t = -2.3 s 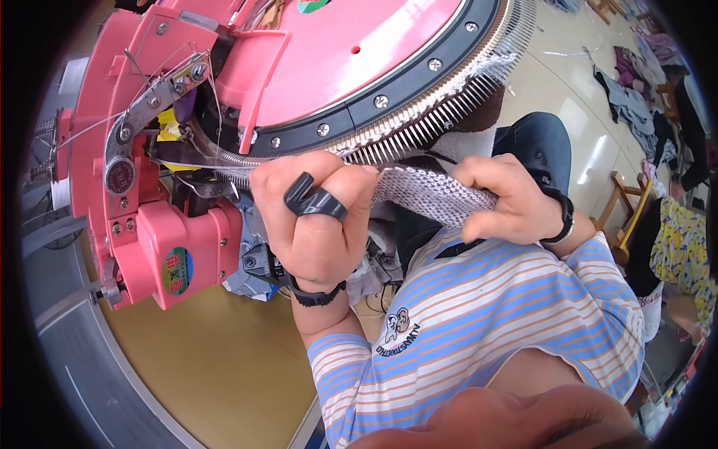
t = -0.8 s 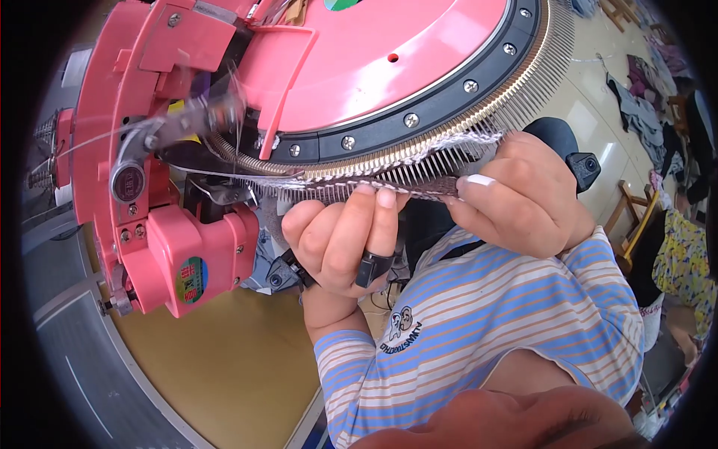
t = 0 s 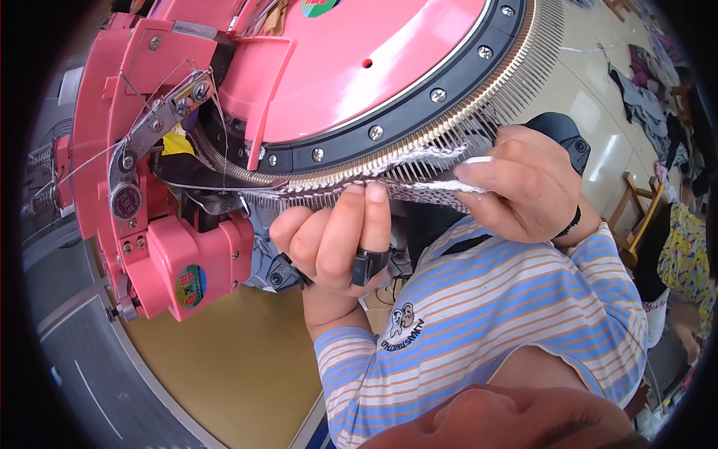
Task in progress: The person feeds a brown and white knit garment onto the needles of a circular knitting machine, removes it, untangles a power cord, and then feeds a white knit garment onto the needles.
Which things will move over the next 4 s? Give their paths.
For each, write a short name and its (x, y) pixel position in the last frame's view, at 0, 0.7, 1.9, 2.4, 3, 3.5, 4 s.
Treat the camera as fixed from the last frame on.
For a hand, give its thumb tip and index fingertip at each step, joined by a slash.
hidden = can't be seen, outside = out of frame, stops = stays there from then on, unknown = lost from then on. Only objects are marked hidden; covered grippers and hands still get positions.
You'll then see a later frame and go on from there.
brown and white knit garment: (421, 191) (438, 192) (440, 211) (418, 214) (404, 227) (409, 221) (415, 213)
left hand: (377, 189)/(381, 178) (396, 181)/(400, 186) (395, 195)/(400, 185) (390, 192)/(395, 190) (358, 199)/(352, 207) (363, 197)/(370, 193) (380, 193)/(381, 197)
right hand: (460, 189)/(462, 169) (482, 206)/(483, 181) (498, 203)/(511, 193) (453, 215)/(457, 197) (487, 261)/(495, 261) (489, 231)/(503, 220) (493, 218)/(510, 207)

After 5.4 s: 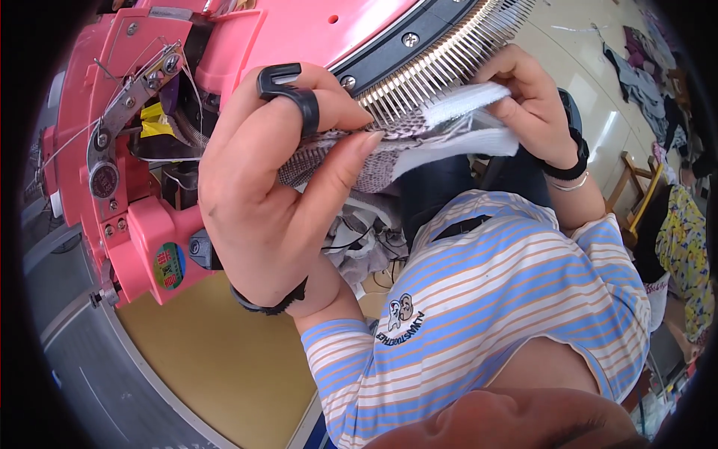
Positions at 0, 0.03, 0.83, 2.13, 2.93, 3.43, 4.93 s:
brown and white knit garment: (387, 155) (388, 157) (384, 162) (440, 146) (440, 141) (463, 112) (492, 91)
left hand: (347, 136)/(344, 111) (346, 137)/(344, 113) (358, 115)/(346, 101) (402, 86)/(403, 66) (428, 81)/(420, 60) (449, 34)/(436, 21) outside
right hand: (474, 114)/(469, 95) (483, 113)/(481, 93) (467, 124)/(466, 102) (490, 114)/(494, 84) (510, 100)/(507, 76) (528, 68)/(523, 45) (528, 11)/outside

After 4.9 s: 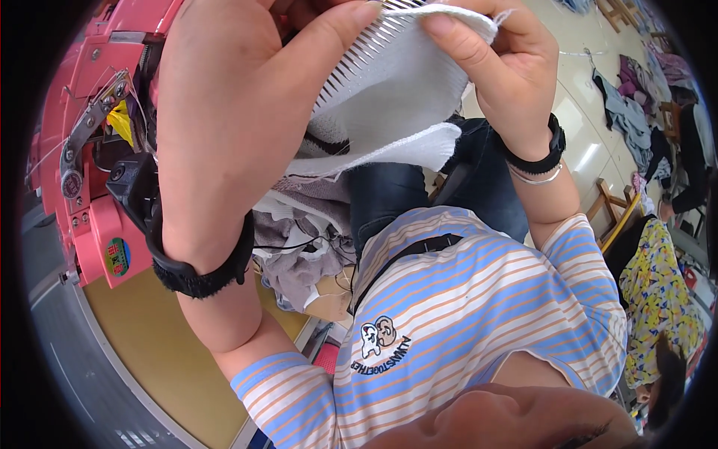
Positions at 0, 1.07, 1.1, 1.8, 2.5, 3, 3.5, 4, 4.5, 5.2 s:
brown and white knit garment: (353, 129) (346, 139) (347, 138) (351, 136) (274, 190) (285, 184) (285, 173) (278, 185) (272, 182) (275, 198)
left hand: (386, 10)/(364, 12) outside outside outside (215, 207)/(186, 203) (252, 170)/(230, 176) (261, 172)/(248, 175) (257, 183)/(253, 179) (266, 193)/(261, 177) (268, 202)/(264, 203)
right hand: (424, 27)/(427, 13) outside outside outside (345, 172)/(332, 133) (338, 176)/(321, 153) (333, 165)/(312, 145) (312, 181)/(290, 174) (362, 175)/(342, 157) (313, 193)/(289, 191)

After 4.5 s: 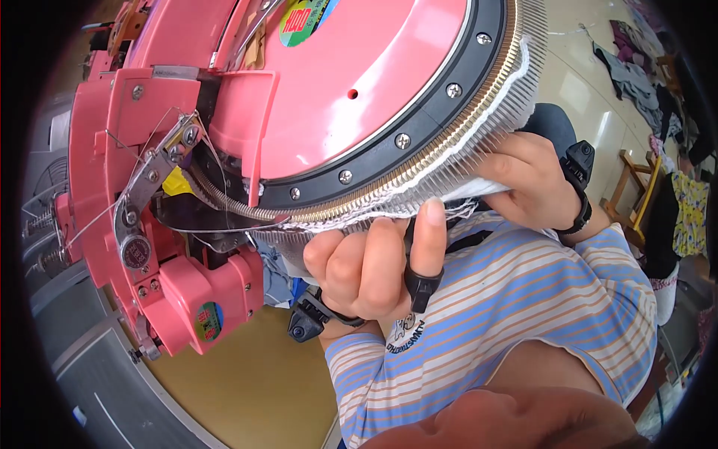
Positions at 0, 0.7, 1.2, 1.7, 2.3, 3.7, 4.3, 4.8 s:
brown and white knit garment: (406, 202) (422, 217) (416, 205) (418, 205) (399, 208) (409, 198) (383, 209) (342, 220)
left hand: (415, 213)/(427, 195) (413, 223)/(417, 223) (366, 208)/(395, 201) (387, 224)/(411, 225) (376, 223)/(391, 222) (394, 202)/(407, 200) (375, 210)/(387, 221) (324, 233)/(304, 232)
right hand: (479, 185)/(469, 169) (455, 208)/(442, 207) (452, 200)/(452, 192) (453, 200)/(450, 190) (447, 208)/(449, 202) (442, 205)/(443, 182) (422, 224)/(417, 207) (417, 235)/(391, 211)

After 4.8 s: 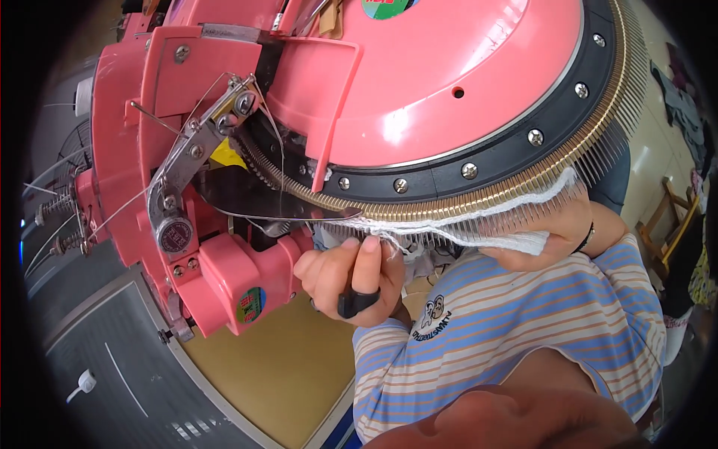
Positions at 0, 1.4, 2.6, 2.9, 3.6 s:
brown and white knit garment: (409, 229) (418, 230) (415, 233) (415, 235) (426, 230)
left hand: (388, 239)/(369, 237) (404, 244)/(372, 257) (373, 226)/(377, 227) (370, 217)/(375, 215) (388, 222)/(399, 226)
right hand: (479, 254)/(461, 229) (465, 250)/(457, 224) (473, 246)/(458, 241) (462, 239)/(444, 239) (473, 233)/(460, 231)

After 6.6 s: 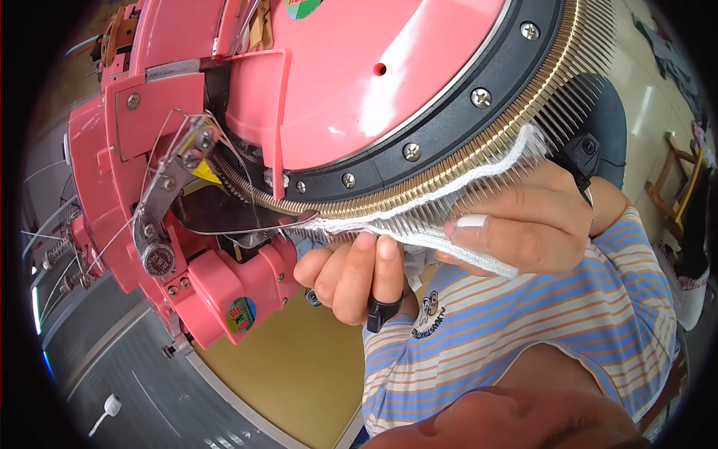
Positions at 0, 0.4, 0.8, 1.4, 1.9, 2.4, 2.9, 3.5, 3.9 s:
brown and white knit garment: (421, 227) (413, 227) (387, 230) (381, 232) (386, 232) (382, 233) (382, 236) (393, 234) (392, 232)
left hand: (384, 233)/(381, 233) (366, 235)/(358, 244) (329, 224)/(310, 230) (334, 251)/(338, 250) (374, 239)/(366, 241) (357, 236)/(358, 249) (358, 241)/(346, 246) (361, 224)/(353, 235) (387, 230)/(366, 241)
right hand: (458, 235)/(458, 218) (460, 233)/(456, 223) (428, 224)/(408, 210) (426, 224)/(398, 211) (406, 235)/(368, 205) (411, 236)/(374, 214) (405, 238)/(379, 218) (401, 222)/(377, 207) (414, 220)/(400, 217)

